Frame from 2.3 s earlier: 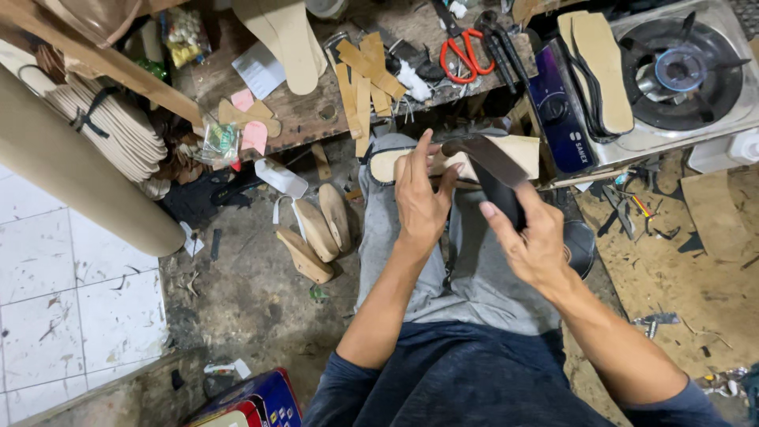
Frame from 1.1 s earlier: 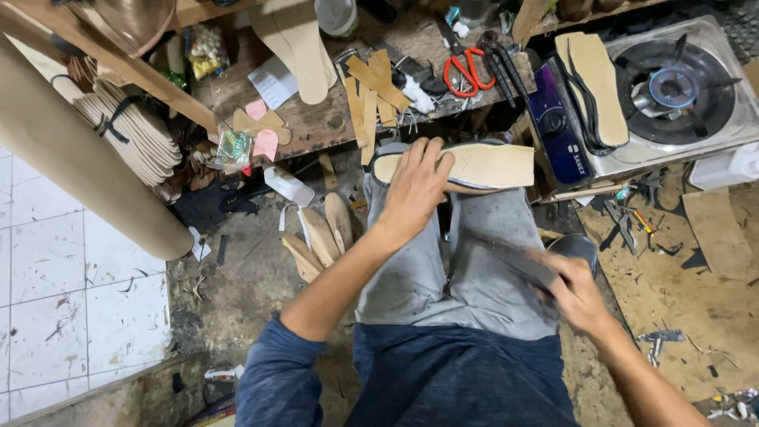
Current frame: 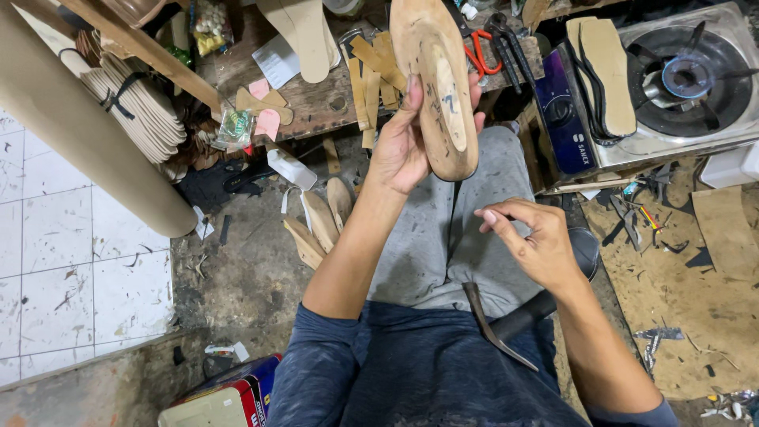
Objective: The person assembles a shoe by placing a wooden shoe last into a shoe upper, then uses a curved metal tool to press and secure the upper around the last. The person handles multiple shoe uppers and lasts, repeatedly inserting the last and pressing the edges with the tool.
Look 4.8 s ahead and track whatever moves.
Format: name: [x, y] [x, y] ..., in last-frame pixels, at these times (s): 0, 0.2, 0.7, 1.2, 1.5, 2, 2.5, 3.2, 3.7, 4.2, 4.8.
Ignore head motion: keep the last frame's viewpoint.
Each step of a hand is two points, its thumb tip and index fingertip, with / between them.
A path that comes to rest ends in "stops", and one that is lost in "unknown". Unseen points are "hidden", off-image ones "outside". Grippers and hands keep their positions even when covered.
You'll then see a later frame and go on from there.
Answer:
wooden shoe last with insole: [436, 85] [436, 88] [455, 140] [450, 160] [431, 169] [444, 152] [431, 112] [432, 136] [413, 209] [411, 203] [415, 199]
black metal pincers: [511, 50] [511, 50] [511, 50] [511, 50] [511, 50] [511, 50] [511, 50] [511, 50] [504, 38] [507, 23] [516, 39]
left hand: [408, 83]/[455, 67] [409, 90]/[453, 71] [441, 141]/[456, 84] [434, 115]/[428, 97] [406, 115]/[404, 100] [440, 127]/[453, 87] [402, 54]/[446, 50] [414, 84]/[412, 72] [397, 151]/[403, 152] [403, 152]/[406, 152] [401, 147]/[405, 145]
right hand: [486, 214]/[480, 212] [479, 210]/[473, 202] [473, 247]/[476, 194] [460, 254]/[484, 206] [439, 261]/[471, 215] [468, 253]/[465, 201] [548, 148]/[463, 162] [456, 231]/[462, 192] [500, 62]/[510, 46] [492, 38]/[498, 26] [459, 48]/[465, 31]

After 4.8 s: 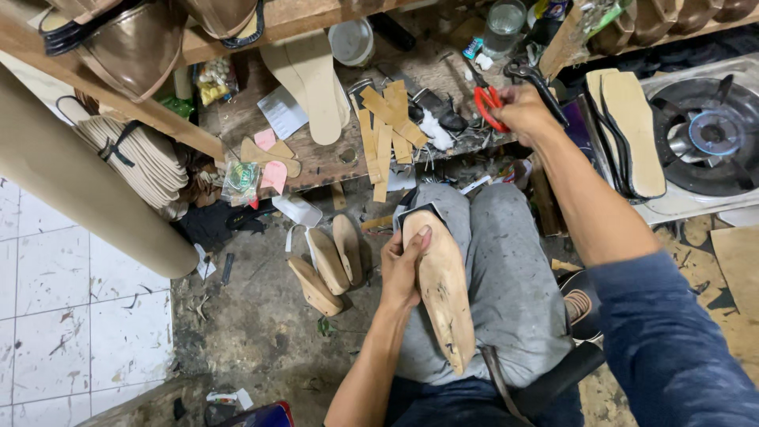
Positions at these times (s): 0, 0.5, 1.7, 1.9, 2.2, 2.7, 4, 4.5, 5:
wooden shoe last with insole: [441, 288] [450, 307] [467, 352] [458, 360] [446, 366] [450, 343] [373, 218] [369, 212] [374, 203]
red-handled scissors: [486, 100] [514, 288] [548, 322] [555, 327] [565, 324] [572, 290] [529, 319] [523, 317] [522, 312]
left hand: [425, 231]/[428, 226] [437, 253]/[443, 239] [499, 329]/[496, 302] [503, 342]/[499, 316] [503, 363]/[499, 333] [488, 324]/[486, 297] [473, 284]/[439, 244] [469, 285]/[433, 241] [464, 288]/[433, 240]
right hand: [480, 114]/[486, 95] [509, 311]/[520, 284] [539, 337]/[561, 324] [545, 353]/[568, 325] [563, 353]/[590, 334] [561, 321]/[581, 314] [531, 352]/[501, 299] [493, 337]/[520, 309] [507, 311]/[538, 314]

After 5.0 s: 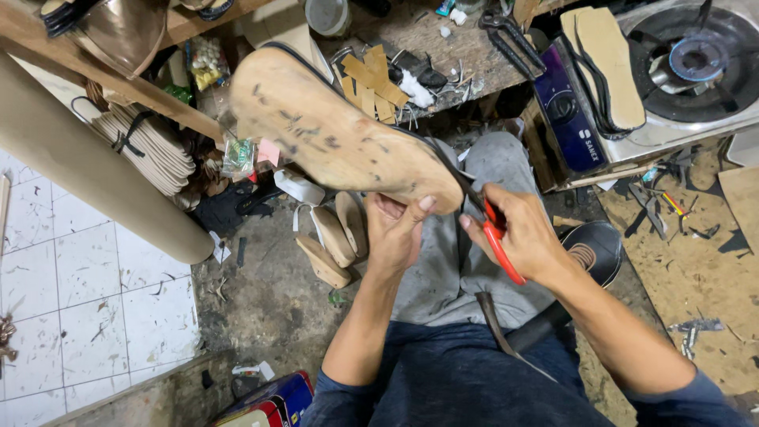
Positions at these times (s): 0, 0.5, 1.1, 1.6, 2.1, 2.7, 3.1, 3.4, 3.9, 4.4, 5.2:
wooden shoe last with insole: [344, 136] [347, 133] [391, 166] [418, 172] [469, 166] [470, 151] [472, 147] [463, 160] stops
red-handled scissors: [489, 225] [499, 141] [443, 49] [459, 49] stops
nested stack of bronze shoe uppers: [589, 253] [589, 253] [589, 253] [589, 253] [589, 253] [589, 253] [606, 243] [742, 256] [706, 146] [688, 140] outside
left hand: [427, 200]/[399, 164] [420, 188]/[397, 160] [436, 202]/[416, 183] [468, 194]/[461, 179] [400, 190]/[381, 170] [403, 167]/[402, 152] [403, 164]/[398, 148] [472, 199]/[464, 176] [543, 202]/[530, 166] [511, 190]/[509, 158] [378, 137]/[374, 121]
right hand: [470, 221]/[498, 220] [497, 136]/[510, 134] [444, 59]/[450, 34] [482, 195]/[486, 198] [529, 150]/[531, 160] [543, 256]/[550, 262] [575, 252]/[580, 255] [689, 270]/[729, 264] [616, 236]/[629, 185] [651, 212]/[628, 180] outside

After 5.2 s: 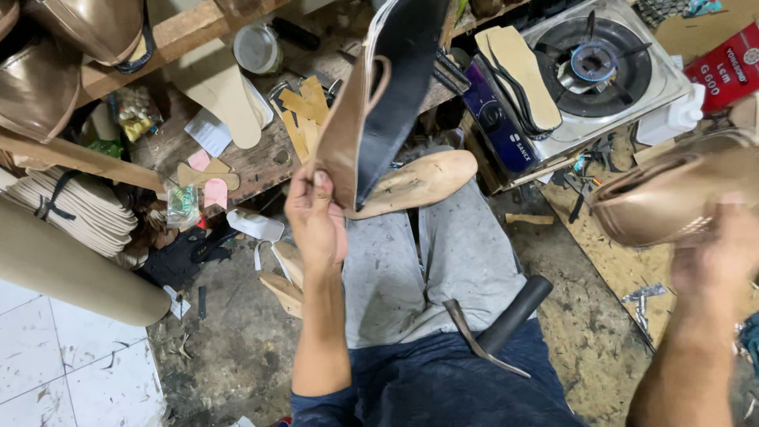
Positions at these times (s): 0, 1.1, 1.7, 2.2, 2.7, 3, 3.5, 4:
nested stack of bronze shoe uppers: [676, 192] [540, 244] stops
bronze shoe upper with white edge: [374, 107] [484, 168] [423, 195] [397, 231] [224, 208] [300, 207] [499, 176] [505, 162]
bronze shoe upper with white edge: hidden hidden hidden [524, 178] [653, 229] [576, 246] [552, 282] [552, 282]
left hand: [324, 175]/[317, 161] [387, 204]/[381, 191] [448, 235]/[436, 225] [357, 265]/[367, 253] [240, 250]/[226, 220] [292, 242]/[294, 227] [442, 262]/[429, 243] [409, 213]/[406, 203]
right hand: [712, 205]/[704, 214] [592, 149]/[538, 146] [536, 242]/[510, 218] [635, 183]/[602, 170] [693, 227]/[709, 238] [575, 230]/[608, 197] [572, 174]/[556, 155] [606, 123]/[585, 115]

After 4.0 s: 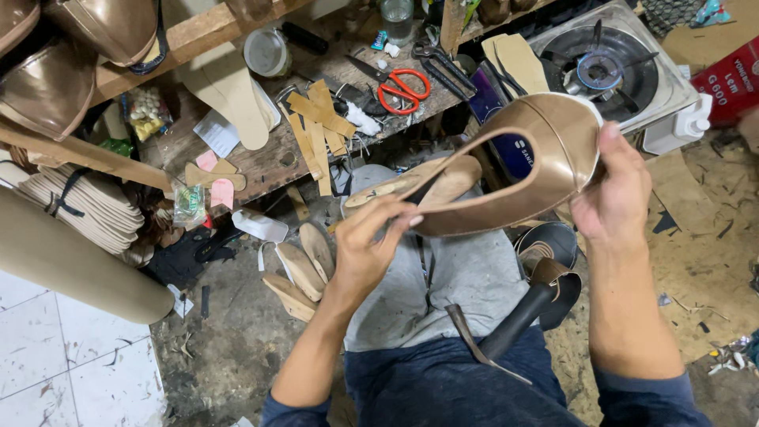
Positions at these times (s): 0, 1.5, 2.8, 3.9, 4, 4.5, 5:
bronze shoe upper with white edge: [510, 166] [617, 46] [613, 76] [397, 171] [397, 171] [414, 184] [419, 187]
left hand: [413, 216]/[411, 205] [578, 52]/[571, 54] [571, 66]/[567, 61] [303, 217]/[298, 202] [303, 217]/[299, 200] [340, 214]/[341, 198] [353, 217]/[349, 197]
right hand: [612, 129]/[591, 122] [472, 213]/[460, 212] [475, 211]/[463, 211] [482, 144]/[480, 141] [484, 142]/[483, 143] [475, 160]/[483, 166] [487, 160]/[488, 165]

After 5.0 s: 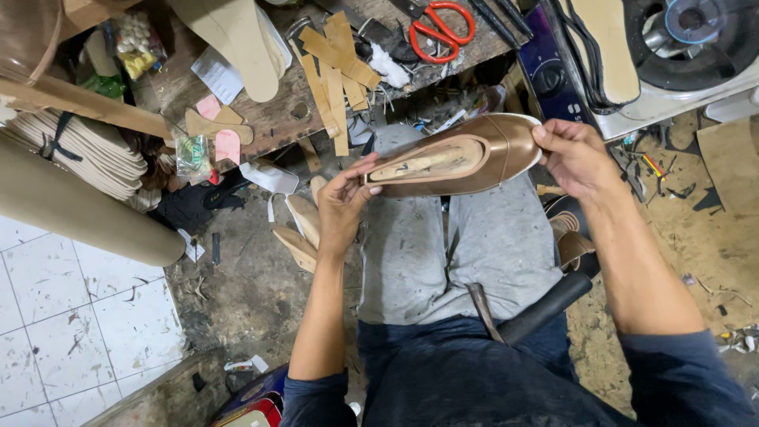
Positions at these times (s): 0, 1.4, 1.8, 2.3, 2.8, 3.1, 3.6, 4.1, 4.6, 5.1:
wooden shoe last with insole: [448, 158] [482, 212] [483, 213] [481, 221] [481, 218] [476, 216] [484, 218] [473, 211] [464, 209] [446, 228]
bronze shoe upper with white edge: [454, 157] [484, 200] [487, 204] [483, 210] [483, 208] [482, 207] [484, 209] [479, 203] [478, 202] [464, 224]
left hand: [377, 188]/[373, 165] [424, 250]/[417, 220] [426, 253]/[419, 223] [427, 274]/[419, 235] [422, 263]/[412, 233] [415, 258]/[408, 228] [432, 272]/[419, 227] [409, 253]/[401, 222] [397, 241]/[394, 224] [524, 269]/[533, 223]
right hand: [538, 127]/[538, 133] [566, 176]/[569, 181] [567, 178]/[571, 183] [563, 177]/[566, 184] [563, 176]/[566, 182] [563, 177]/[567, 180] [560, 175]/[563, 182] [559, 177]/[563, 180] [560, 177]/[562, 180] [558, 199]/[560, 207]

